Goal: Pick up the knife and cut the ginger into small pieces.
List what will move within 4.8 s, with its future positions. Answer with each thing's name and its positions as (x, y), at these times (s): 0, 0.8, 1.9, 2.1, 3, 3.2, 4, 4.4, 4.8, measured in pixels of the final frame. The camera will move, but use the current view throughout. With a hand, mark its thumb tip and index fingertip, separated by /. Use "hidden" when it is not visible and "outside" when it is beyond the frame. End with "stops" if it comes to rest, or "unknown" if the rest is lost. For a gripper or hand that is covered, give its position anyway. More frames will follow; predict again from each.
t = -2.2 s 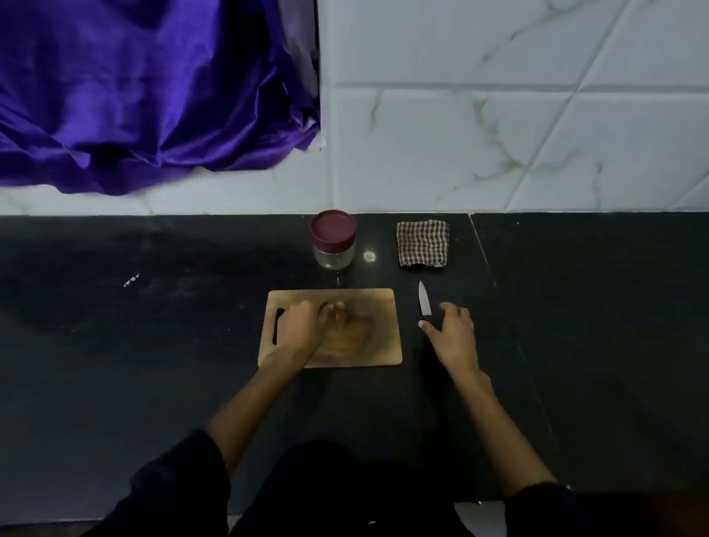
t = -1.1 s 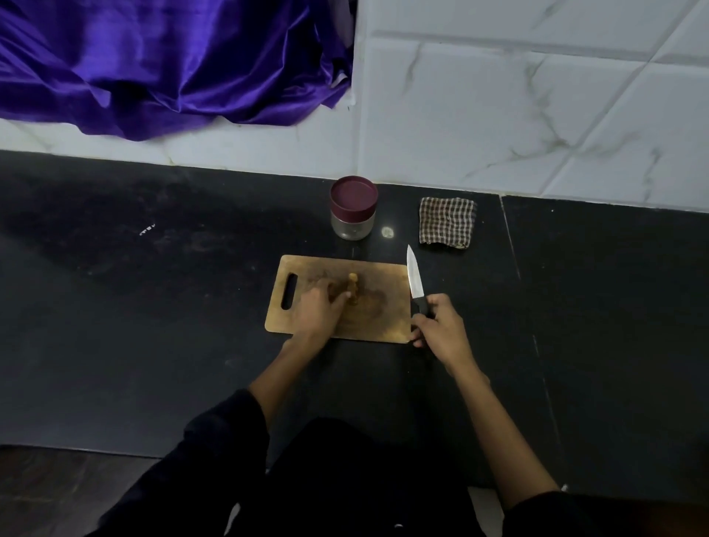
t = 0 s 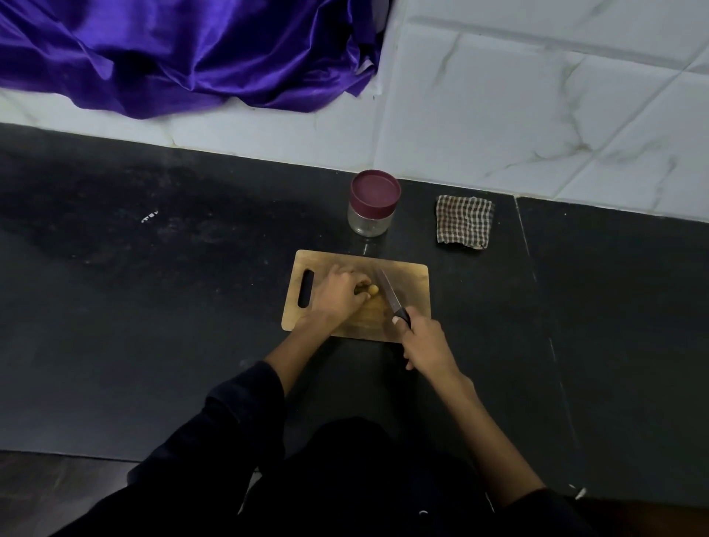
small knife with black handle: (397, 306) (388, 303) (401, 301) (391, 306) (380, 295) (382, 301) (388, 315) stops
right hand: (395, 317)/(393, 316) (386, 318)/(387, 320) (395, 312)/(395, 319) (387, 316)/(388, 321) (379, 312)/(383, 312) (381, 319)/(383, 318) (385, 333)/(387, 337) (382, 331)/(384, 339) (384, 326)/(385, 333)

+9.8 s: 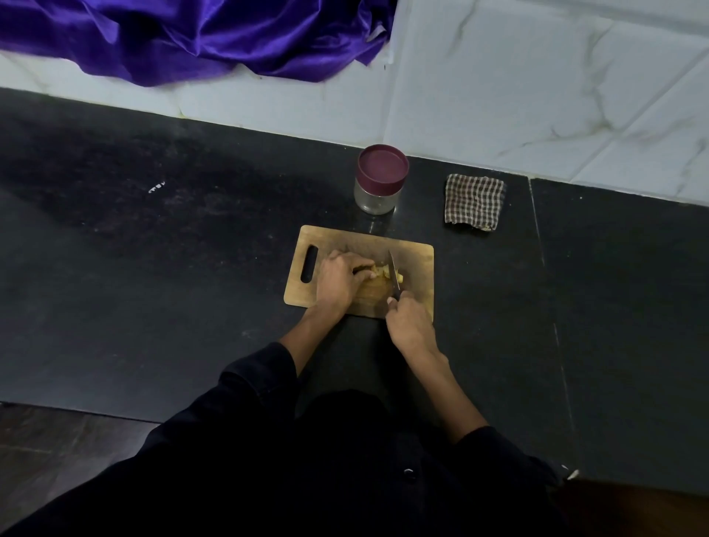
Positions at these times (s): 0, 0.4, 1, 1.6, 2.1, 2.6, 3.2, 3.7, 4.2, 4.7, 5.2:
small knife with black handle: (395, 283) (385, 292) (392, 286) (381, 283) (382, 282) (381, 282) (380, 288) (381, 289) (383, 303) (396, 303) (390, 299)
right hand: (391, 296)/(393, 302) (383, 305)/(387, 309) (386, 300)/(388, 305) (376, 299)/(380, 304) (376, 297)/(379, 304) (376, 297)/(380, 301) (374, 306)/(382, 304) (376, 302)/(378, 308) (381, 313)/(378, 323) (395, 313)/(392, 324) (386, 310)/(383, 318)

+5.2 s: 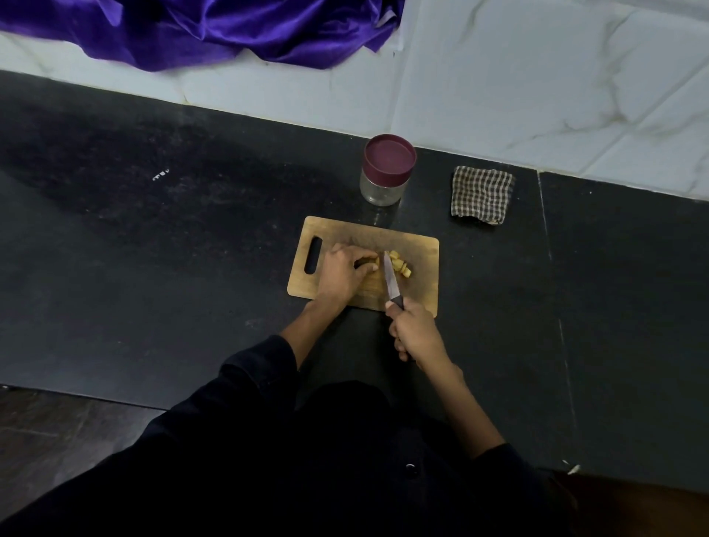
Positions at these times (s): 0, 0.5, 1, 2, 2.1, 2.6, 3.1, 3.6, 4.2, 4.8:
small knife with black handle: (394, 292) (388, 285) (386, 279) (391, 282) (395, 280) (389, 285) (387, 282) (384, 279) (380, 277) (395, 282)
right hand: (390, 303)/(386, 311) (380, 297)/(384, 305) (379, 295)/(383, 300) (383, 294)/(386, 302) (387, 292)/(390, 300) (384, 299)/(387, 306) (379, 294)/(383, 302) (376, 292)/(380, 298) (376, 297)/(383, 298) (388, 293)/(392, 300)

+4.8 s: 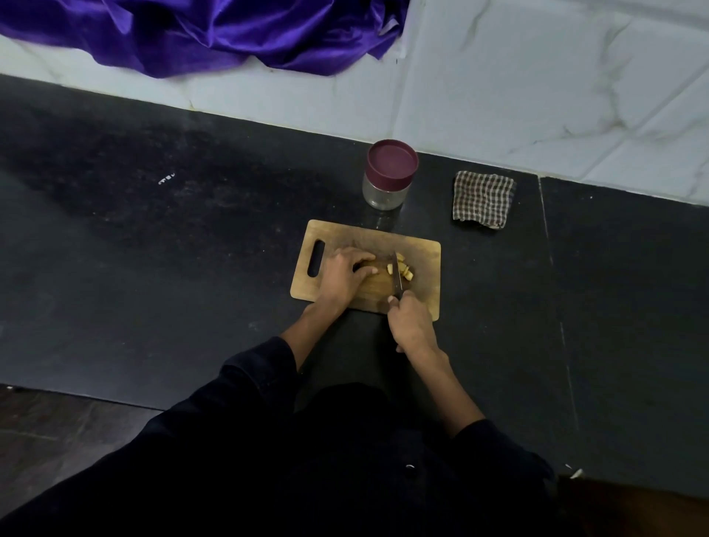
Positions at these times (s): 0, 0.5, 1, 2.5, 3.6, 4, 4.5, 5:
small knife with black handle: (398, 285) (385, 279) (387, 277) (384, 276) (400, 286) (396, 282) stops
left hand: (374, 270)/(372, 257) (368, 267)/(370, 257) (368, 272)/(370, 258) (366, 270)/(371, 260) (369, 278)/(371, 261) (363, 272)/(370, 261) (358, 258)/(367, 255) (362, 277)/(370, 260)

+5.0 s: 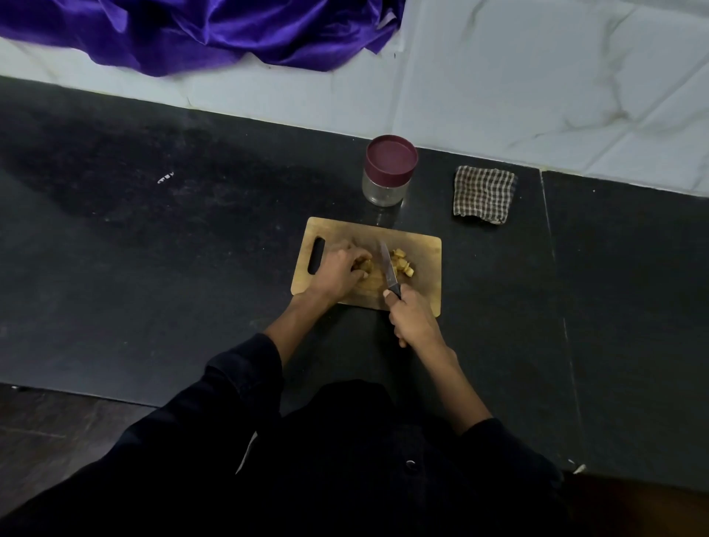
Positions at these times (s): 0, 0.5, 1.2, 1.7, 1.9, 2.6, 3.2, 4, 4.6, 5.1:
small knife with black handle: (391, 279) (388, 280) (381, 278) (381, 276) (379, 274) (379, 274) (375, 272) (380, 281) (376, 275) (373, 271)
right hand: (386, 290)/(386, 292) (384, 292)/(384, 297) (378, 292)/(383, 296) (378, 292)/(383, 297) (376, 290)/(381, 295) (375, 289)/(380, 292) (373, 290)/(379, 288) (376, 295)/(381, 301) (373, 293)/(378, 296) (372, 285)/(377, 289)

